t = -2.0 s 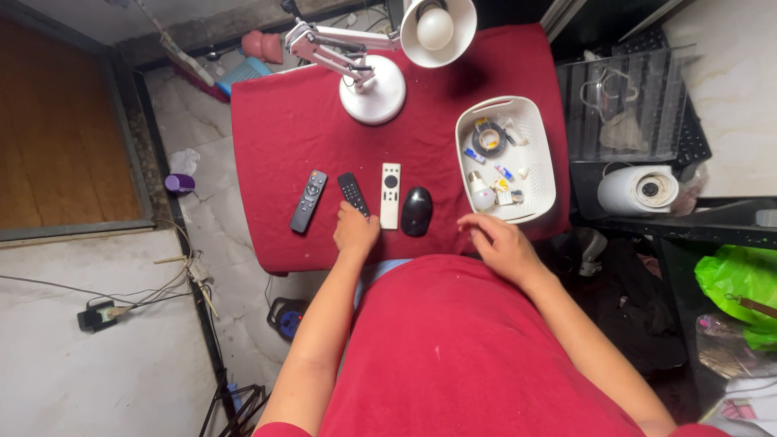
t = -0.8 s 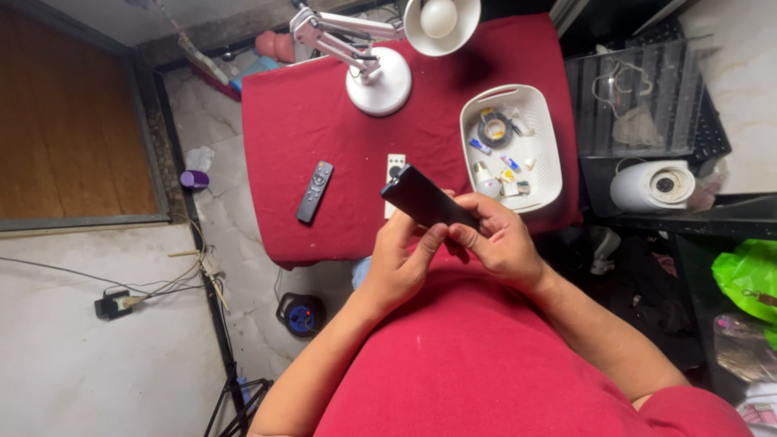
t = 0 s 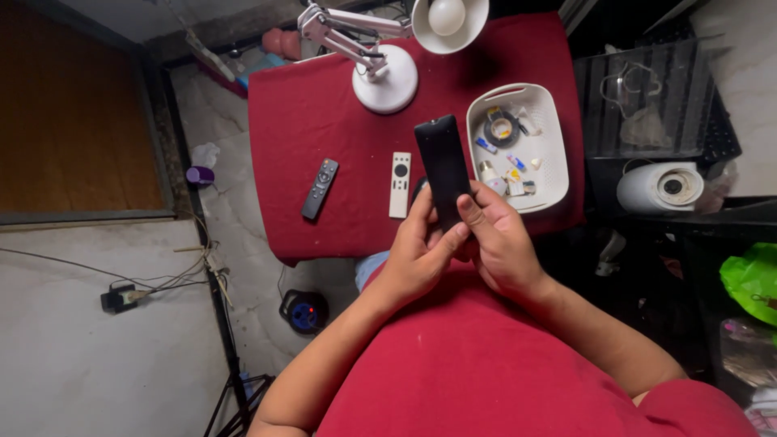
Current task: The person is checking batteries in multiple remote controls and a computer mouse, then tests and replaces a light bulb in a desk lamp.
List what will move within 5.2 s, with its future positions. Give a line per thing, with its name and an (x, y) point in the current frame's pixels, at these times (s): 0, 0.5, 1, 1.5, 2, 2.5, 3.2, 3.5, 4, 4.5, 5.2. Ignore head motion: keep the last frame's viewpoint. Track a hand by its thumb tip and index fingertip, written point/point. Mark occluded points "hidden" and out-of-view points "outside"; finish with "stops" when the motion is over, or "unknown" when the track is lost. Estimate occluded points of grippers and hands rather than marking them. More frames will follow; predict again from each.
black remote with colored buttons: (446, 174) (446, 177) (408, 179) (417, 185) (417, 188) (366, 183) (367, 191) (367, 191) (367, 191) (367, 191) (366, 178)
slim dark remote with orange button: (319, 189) (319, 189) (319, 189) (319, 189) (319, 189) (319, 189) (320, 177) (323, 179) (324, 174) (328, 172) (320, 192)
left hand: (464, 230)/(449, 178) (458, 225)/(444, 177) (409, 189)/(422, 172) (405, 196)/(425, 174) (403, 198)/(426, 182) (374, 201)/(357, 182) (332, 193)/(318, 177) (330, 199)/(322, 183) (344, 196)/(328, 180) (350, 196)/(334, 180) (368, 176)/(373, 174)
right hand: (468, 201)/(447, 189) (458, 200)/(442, 192) (429, 219)/(424, 179) (440, 200)/(434, 179) (455, 192)/(452, 169) (460, 190)/(463, 164) (444, 195)/(447, 169) (440, 194)/(443, 168) (440, 195)/(441, 170) stops

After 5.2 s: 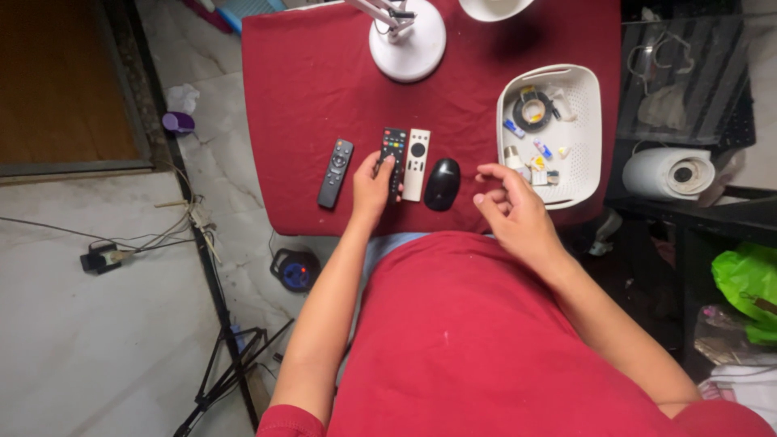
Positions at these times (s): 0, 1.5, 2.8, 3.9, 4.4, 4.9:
black remote with colored buttons: (391, 164) (379, 177) stops
slim dark remote with orange button: (335, 174) (340, 161) (365, 160) (418, 176) (444, 182) (465, 193)
left hand: (390, 158)/(395, 155) (353, 184)/(340, 159) (376, 175)/(364, 152) (423, 197)/(415, 169) (450, 203)/(435, 165) (465, 203)/(451, 165)
right hand: (479, 198)/(480, 170) (472, 199)/(471, 177) (470, 201)/(469, 179) (468, 201)/(467, 179) (450, 191)/(447, 178) (467, 182)/(458, 178)

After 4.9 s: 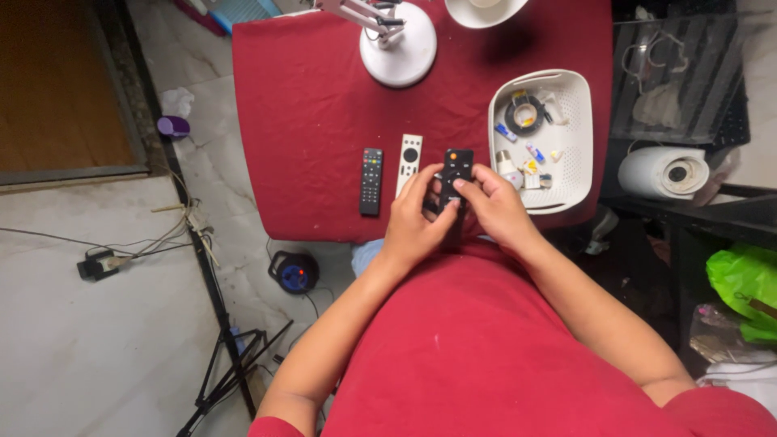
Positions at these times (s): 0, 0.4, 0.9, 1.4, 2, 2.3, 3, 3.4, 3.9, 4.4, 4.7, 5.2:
slim dark remote with orange button: (455, 193) (461, 198) (460, 197) (454, 198) (451, 201) (453, 202) (442, 198) (386, 174) (349, 167) stops
black computer mouse: (432, 182) (432, 182) (432, 182) (432, 182) (432, 182) (432, 182) (432, 182) (432, 182) (432, 182) (432, 182) (447, 184) (449, 182)
left hand: (456, 204)/(441, 165) (459, 205)/(448, 168) (458, 204)/(447, 167) (452, 204)/(442, 168) (450, 205)/(440, 169) (451, 206)/(441, 170) (439, 202)/(431, 169) (378, 176)/(372, 153) (340, 176)/(335, 154) (390, 190)/(393, 172) (452, 210)/(438, 173) (449, 205)/(429, 162)
right hand: (459, 182)/(450, 178) (465, 180)/(455, 178) (465, 181)/(455, 179) (460, 185)/(454, 180) (463, 185)/(451, 177) (458, 186)/(452, 179) (466, 191)/(454, 176) (480, 186)/(471, 173) (520, 174)/(516, 158) (531, 168)/(532, 149) (524, 175)/(526, 155) (508, 184)/(504, 169)

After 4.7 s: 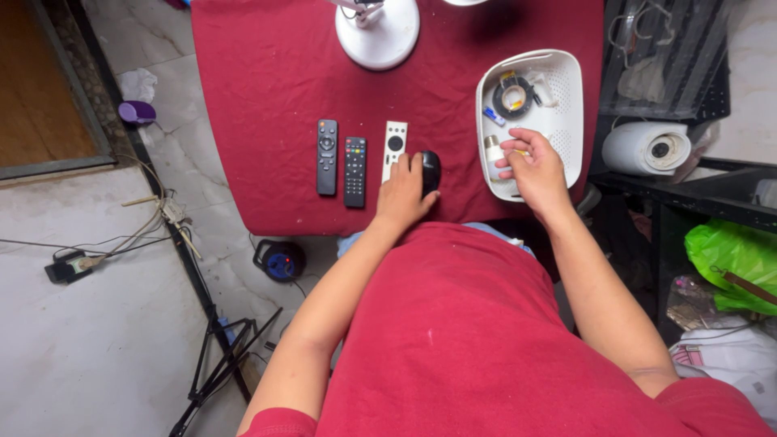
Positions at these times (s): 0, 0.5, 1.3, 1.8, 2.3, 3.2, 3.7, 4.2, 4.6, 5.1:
black computer mouse: (427, 172) (427, 170) (459, 178) (450, 182) (462, 181) (474, 167) (455, 174) (446, 187) (444, 201) (442, 198)
black mouse battery cover: hidden hidden (432, 181) (424, 184) (425, 182) (415, 166) hidden hidden hidden hidden
blue and white battery: hidden hidden hidden hidden hidden (452, 156) (451, 156) (445, 172) (433, 177) (433, 176)
left hand: (435, 192)/(420, 154) (432, 187)/(410, 143) (436, 174)/(434, 164) (426, 177)/(428, 166) (433, 173)/(435, 166) (427, 173)/(422, 144) (433, 161)/(425, 131) (438, 159)/(433, 139) (420, 150)/(423, 152) (419, 158)/(419, 154)
right hand: (508, 153)/(509, 132) (491, 164)/(487, 147) (461, 171)/(461, 143) (450, 173)/(445, 156) (456, 170)/(451, 152) (478, 162)/(481, 147) (448, 188)/(444, 159) (442, 192)/(438, 160) (431, 197)/(433, 160) (431, 195)/(437, 162)

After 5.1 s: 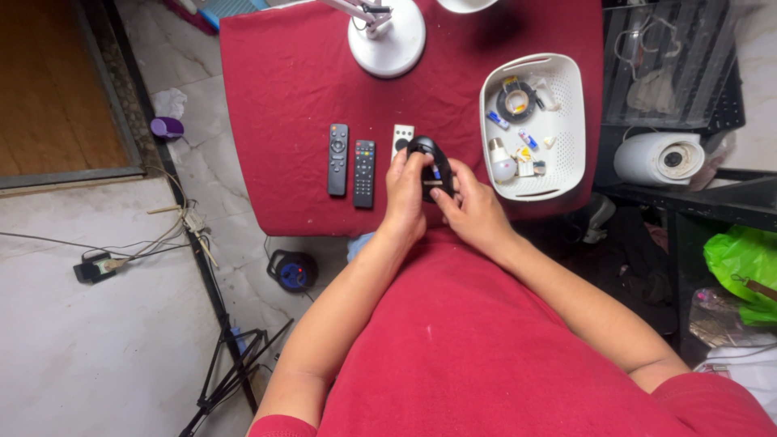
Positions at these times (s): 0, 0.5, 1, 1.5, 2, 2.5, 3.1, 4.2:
black computer mouse: (431, 169) (430, 169) (426, 173) (422, 171) (419, 179) (405, 185) (419, 191) (424, 192)
blue and white battery: (436, 172) (432, 172) (424, 174) (428, 174) (432, 174) (451, 164) (443, 149) (443, 149)
left hand: (424, 159)/(424, 156) (420, 155)/(421, 157) (415, 166)/(415, 165) (422, 163)/(423, 153) (411, 170)/(410, 159) (395, 179)/(396, 170) (412, 185)/(413, 170) (425, 191)/(416, 170)
right hand: (435, 194)/(441, 163) (430, 195)/(443, 161) (428, 197)/(434, 162) (429, 189)/(425, 150) (446, 183)/(447, 178) (453, 166)/(456, 162) (490, 144)/(482, 134) (429, 179)/(429, 167)

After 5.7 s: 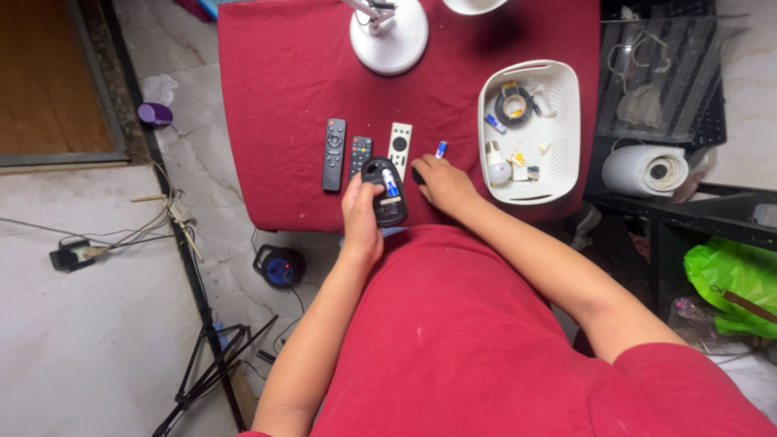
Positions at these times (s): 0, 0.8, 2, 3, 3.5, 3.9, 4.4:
black computer mouse: (385, 192) (396, 199) (419, 207) (422, 184) (427, 119) (439, 124) (439, 124)
black mouse battery cover: (419, 175) (437, 173) (423, 190) hidden hidden hidden hidden
blue and white battery: (441, 149) (441, 149) (441, 149) (441, 149) (443, 148) (444, 147) (452, 137)
blue and white battery: (390, 183) (409, 190) hidden hidden hidden hidden hidden
left hand: (378, 186)/(381, 175) (396, 194)/(394, 169) (437, 207)/(425, 178) (425, 211)/(404, 167) (399, 208)/(393, 188) (416, 201)/(417, 184) (485, 47)/(488, 3)
right hand: (422, 182)/(417, 162) (446, 178)/(444, 157) (440, 190)/(440, 174) (434, 176)/(436, 158) (426, 149)/(431, 124) (453, 149)/(454, 143) outside

